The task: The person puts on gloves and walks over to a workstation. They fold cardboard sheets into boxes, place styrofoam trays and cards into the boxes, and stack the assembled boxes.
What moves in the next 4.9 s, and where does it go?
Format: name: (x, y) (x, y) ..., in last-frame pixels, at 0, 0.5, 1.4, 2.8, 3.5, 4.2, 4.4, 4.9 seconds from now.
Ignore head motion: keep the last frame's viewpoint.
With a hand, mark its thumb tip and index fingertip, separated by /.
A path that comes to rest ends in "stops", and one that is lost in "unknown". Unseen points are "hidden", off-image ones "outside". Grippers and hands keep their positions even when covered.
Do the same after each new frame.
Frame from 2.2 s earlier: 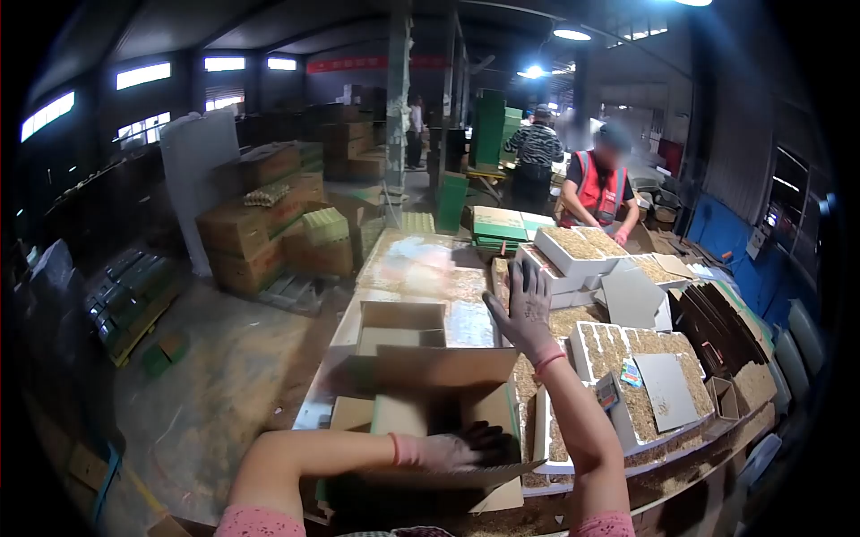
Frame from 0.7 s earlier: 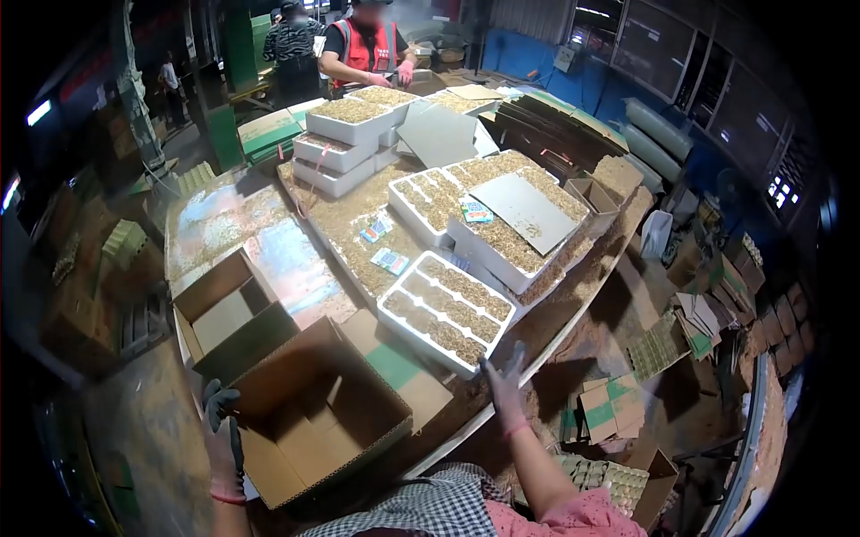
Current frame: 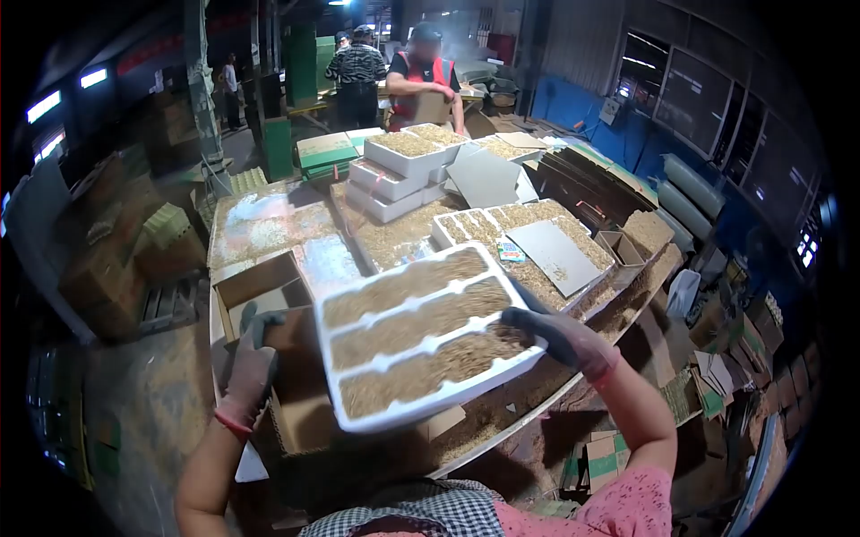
green and brown cardboard box: (298, 389) (315, 388) (350, 387) (310, 404) (397, 239) (267, 297) (262, 315) (257, 299)
green and brown cardboard box: hidden hidden hidden hidden (303, 437) (303, 437) (303, 437) (279, 388)
white foam tray with husk filling: (423, 336) (338, 383) (355, 392) hidden hidden hidden hidden hidden
grey cardboard sheet: (554, 256) (554, 256) (559, 249) (305, 407) (274, 348) (253, 300) (251, 324) (247, 312)
left hand: (265, 356)/(278, 328) (245, 366)/(244, 353) (327, 382)/(311, 354) (271, 424)/(252, 405) (232, 347)/(205, 339) (246, 354)/(228, 340) (239, 391)/(216, 386) (215, 395)/(149, 380)
right hand: (509, 313)/(493, 306) (371, 355)/(373, 355) (548, 273)/(558, 256) (360, 377)/(338, 352) (444, 218)/(443, 206) (302, 291)/(303, 292) (323, 316)/(328, 309) (404, 258)/(405, 224)

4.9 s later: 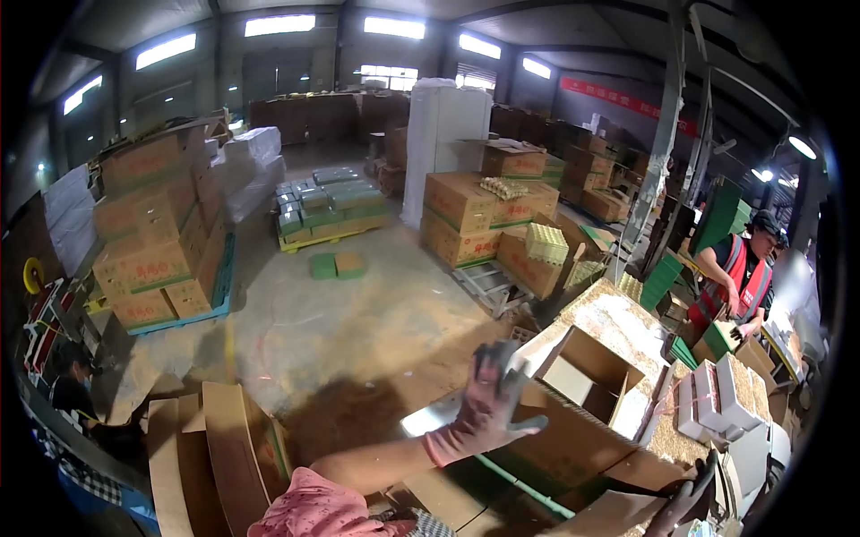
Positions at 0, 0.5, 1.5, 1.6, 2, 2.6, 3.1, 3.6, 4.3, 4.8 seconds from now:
green and brown cardboard box: (564, 456) (550, 473) (540, 491) (540, 470) (541, 474) (562, 490) (533, 490) (521, 489) (571, 498) (563, 500)
white foam tray with husk filling: hidden hidden hidden hidden hidden hidden hidden hidden outside (589, 493)
left hand: (545, 416)/(527, 356) (563, 414)/(563, 382) (559, 490)/(589, 438) (541, 469)/(575, 421) (540, 459)/(577, 422) (498, 446)/(509, 442) (496, 431)/(509, 421) (505, 432)/(517, 420) (564, 440)/(588, 434) (548, 453)/(576, 441)
right hand: (693, 476)/(710, 455) (609, 526)/(618, 511) (629, 510)/(632, 499) outside outside/(573, 536) (579, 517)/(589, 494) (563, 536)/(593, 507) unknown

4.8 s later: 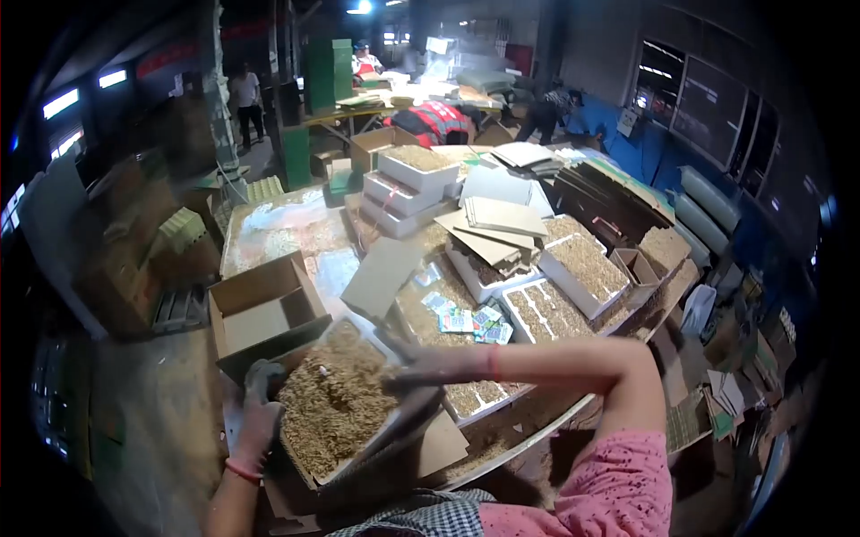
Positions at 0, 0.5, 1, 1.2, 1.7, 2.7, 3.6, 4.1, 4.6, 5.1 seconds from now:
green and brown cardboard box: (343, 416) (340, 391) (399, 328) (399, 328) (340, 402) (346, 412) (261, 308) (256, 295) stops
green and brown cardboard box: hidden hidden hidden hidden hidden (252, 461) (252, 461) (266, 404) (317, 431) (376, 416)
white foam tray with husk filling: (339, 399) (380, 378) (380, 378) (380, 378) hidden hidden hidden hidden hidden hidden
grey cardboard sheet: (382, 277) (397, 257) (356, 261) (337, 271) (332, 423) (355, 423) (257, 304) (240, 298) stops
small blue printed card: (438, 303) hidden hidden hidden (406, 241) (364, 439) (262, 316) hidden hidden hidden
left hand: (281, 407)/(283, 376) (246, 388)/(234, 370) (350, 271)/(359, 239) (333, 300)/(350, 279) (318, 434)/(305, 420) (328, 447)/(288, 415) (236, 379)/(200, 359) (209, 416)/(152, 409) (259, 395)/(240, 373) (431, 432)/(459, 404)
right hand: (386, 381)/(376, 339) (380, 274)/(370, 269) (412, 245)/(401, 238) (422, 255)/(426, 245) (412, 250)/(405, 236) (406, 393)/(404, 392) (361, 309)/(362, 297) (410, 300)/(406, 264) (386, 425)/(379, 401) (398, 387)/(371, 374)

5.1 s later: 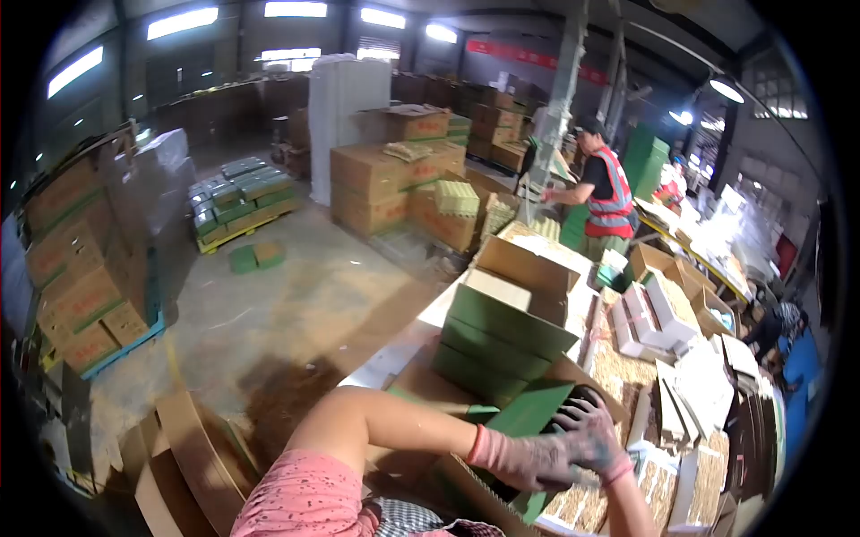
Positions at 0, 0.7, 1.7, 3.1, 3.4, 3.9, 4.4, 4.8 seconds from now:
green and brown cardboard box: (537, 450) (528, 435) (514, 419) (534, 421) (493, 444) (471, 438) (510, 444) (510, 449)
white foam tray with husk filling: (645, 503) (645, 503) (645, 503) (645, 503) (645, 503) (655, 497) (654, 467) (547, 441)
left hand: (558, 489)/(601, 484) (513, 371)/(545, 346) (485, 389)/(516, 351) (451, 397)/(467, 381) (468, 393)/(473, 371) (459, 388)/(470, 372) (490, 383)/(511, 371) (514, 390)/(540, 373)
right hand: (555, 447)/(550, 423) (643, 449)/(644, 424) (474, 426)/(461, 413) (543, 481)/(545, 463) (439, 463)/(446, 436) (653, 520)/(652, 535) (671, 513)/(671, 498) (599, 453)/(605, 438)

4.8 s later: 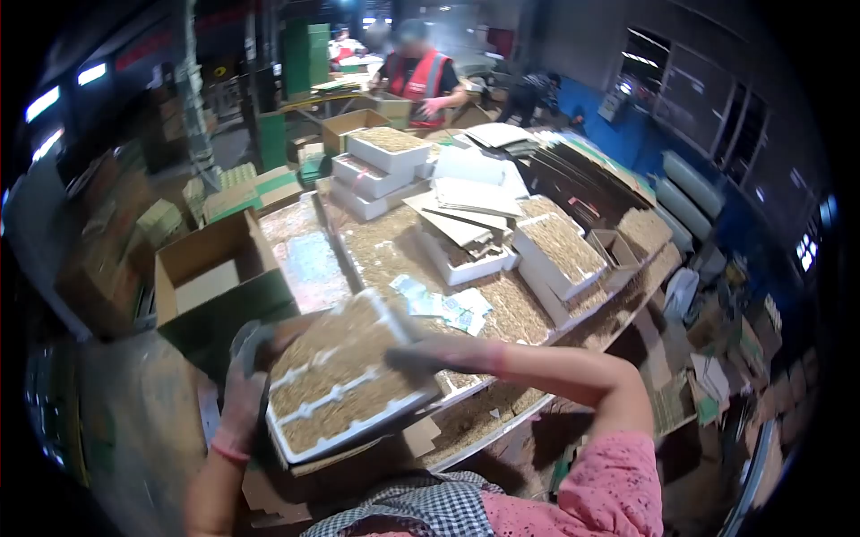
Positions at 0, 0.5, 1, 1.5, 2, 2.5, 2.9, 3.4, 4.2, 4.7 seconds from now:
green and brown cardboard box: (336, 403) (308, 394) (336, 378) (336, 378) (296, 405) (291, 417) (282, 404) (399, 287) (196, 267) (197, 250)
green and brown cardboard box: hidden hidden hidden hidden hidden hidden hidden (296, 438) (296, 438) (314, 443)
white foam tray with husk filling: (343, 379) (320, 400) (320, 400) (320, 400) (320, 400) hidden hidden hidden hidden hidden
grey cardboard sheet: (450, 223) (450, 223) (450, 223) (450, 223) (242, 247) (281, 410) (286, 405) hidden hidden hidden
small blue printed card: (427, 303) (427, 303) (421, 282) (352, 304) hidden hidden hidden hidden hidden hidden
left hand: (264, 374)/(269, 337) (226, 355)/(222, 334) (424, 261)/(404, 227) (374, 272)/(361, 251) (234, 397)/(201, 356) (240, 409)/(220, 368) (288, 427)/(240, 404) (268, 397)/(251, 358) (187, 378)/(167, 371) (248, 423)/(225, 423)
right hand: (389, 353)/(398, 320) (395, 300)/(400, 290) (455, 272)/(446, 269) (426, 261)/(438, 236) (338, 319)/(310, 301) (339, 416)/(297, 386) (323, 404)/(304, 385) (356, 343)/(363, 323) (342, 305)/(351, 284) (359, 358)/(356, 337)

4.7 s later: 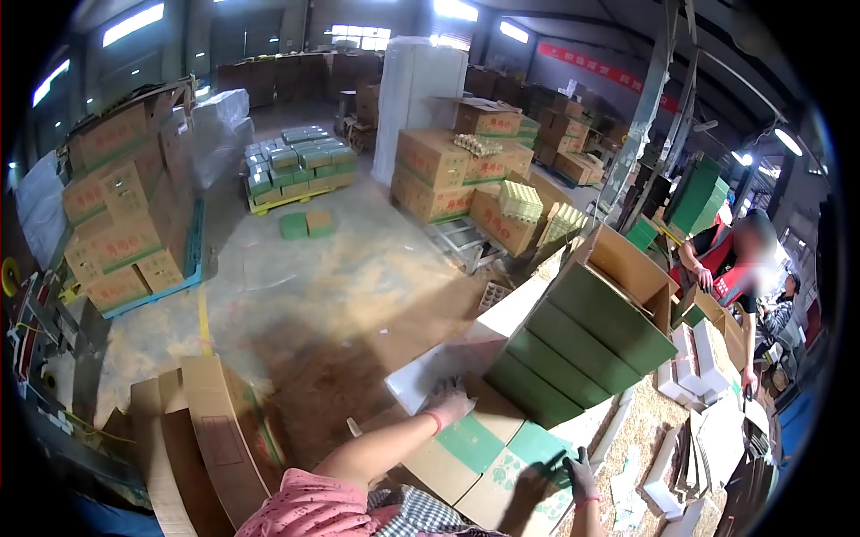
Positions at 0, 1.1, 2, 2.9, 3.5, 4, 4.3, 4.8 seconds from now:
green and brown cardboard box: (486, 463) (563, 445) (584, 461) (572, 406) (596, 446) (586, 475) (596, 484) (624, 485)
left hand: (472, 399)/(457, 377) (558, 381)/(541, 353) (546, 425)/(581, 379) (474, 413)/(479, 383) (548, 405)/(576, 376) (564, 527)/(577, 525) (574, 510)/(614, 494) (557, 415)/(566, 408)
right hand: (566, 460)/(579, 446) (599, 493)/(599, 481) (639, 465)/(640, 460) (647, 431)/(650, 409) (634, 479)/(639, 462) (664, 414)/(685, 391) (613, 464)/(630, 448) (602, 481)/(607, 474)

